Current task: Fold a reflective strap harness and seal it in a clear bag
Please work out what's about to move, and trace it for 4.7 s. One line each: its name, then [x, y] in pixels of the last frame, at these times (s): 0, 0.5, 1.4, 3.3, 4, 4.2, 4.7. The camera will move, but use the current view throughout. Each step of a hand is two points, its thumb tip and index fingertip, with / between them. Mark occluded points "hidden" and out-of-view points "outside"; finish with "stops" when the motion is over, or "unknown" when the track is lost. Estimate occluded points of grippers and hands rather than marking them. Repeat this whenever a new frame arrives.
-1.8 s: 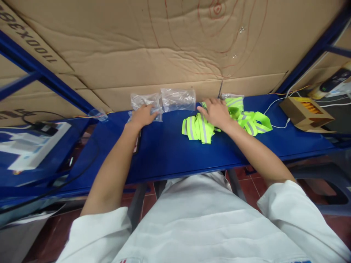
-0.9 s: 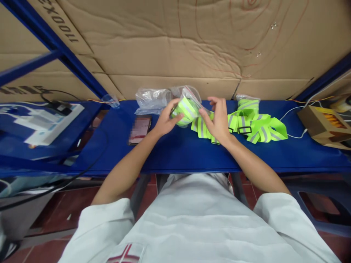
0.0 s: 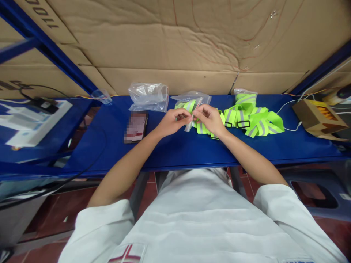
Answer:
neon yellow reflective strap harness: [185, 108] [185, 109] [183, 108] [183, 110] [191, 109] [195, 108] [202, 97]
clear zip bag: [189, 111] [189, 111] [186, 112] [183, 110] [187, 108] [189, 107] [192, 97]
left hand: [195, 119]/[190, 121] [198, 124]/[192, 125] [193, 120]/[189, 121] [172, 101]/[170, 105] [180, 102]/[173, 106] [181, 101]/[174, 106] [177, 96]/[171, 100]
right hand: [192, 113]/[195, 115] [191, 112]/[197, 119] [192, 118]/[193, 122] [195, 113]/[196, 110] [193, 118]/[198, 104] [198, 111]/[198, 105] [211, 95]/[214, 90]

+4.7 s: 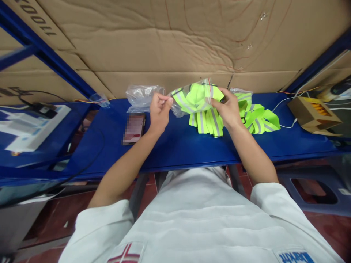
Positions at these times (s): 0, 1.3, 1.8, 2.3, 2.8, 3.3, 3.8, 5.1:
neon yellow reflective strap harness: [197, 98] [244, 81] [216, 112] stops
clear zip bag: [188, 98] [152, 83] [175, 97] [164, 97] stops
neon yellow reflective strap harness: [244, 100] [244, 100] [244, 100] [220, 91] [198, 83] [182, 115] [180, 116] [183, 115]
clear zip bag: [243, 95] hidden [235, 92] [233, 86] [201, 70] [184, 115] [182, 117] [186, 121]
left hand: [173, 97]/[168, 101] [143, 85]/[130, 82] [182, 112]/[176, 94] [160, 105]/[157, 91] [172, 104]/[169, 96] [174, 111]/[175, 103] unknown
right hand: [206, 96]/[209, 91] [263, 75]/[266, 73] [235, 83]/[238, 85] [235, 87]/[242, 84] [216, 69]/[224, 74] [194, 109]/[197, 110] [189, 112]/[193, 115] [183, 119]/[191, 120]

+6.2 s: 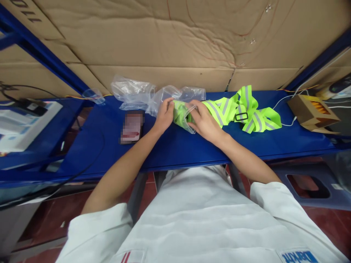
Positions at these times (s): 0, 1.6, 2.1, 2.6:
neon yellow reflective strap harness: [182, 115] [221, 101] [248, 100] [248, 102]
clear zip bag: [186, 117] [157, 83] [161, 87] [154, 93]
left hand: [173, 101]/[174, 100] [127, 65]/[131, 71] [163, 89]/[149, 80] [179, 108]/[172, 95]
right hand: [186, 119]/[184, 106] [227, 103]/[228, 97] [254, 100]/[262, 87] [163, 93]/[166, 84]

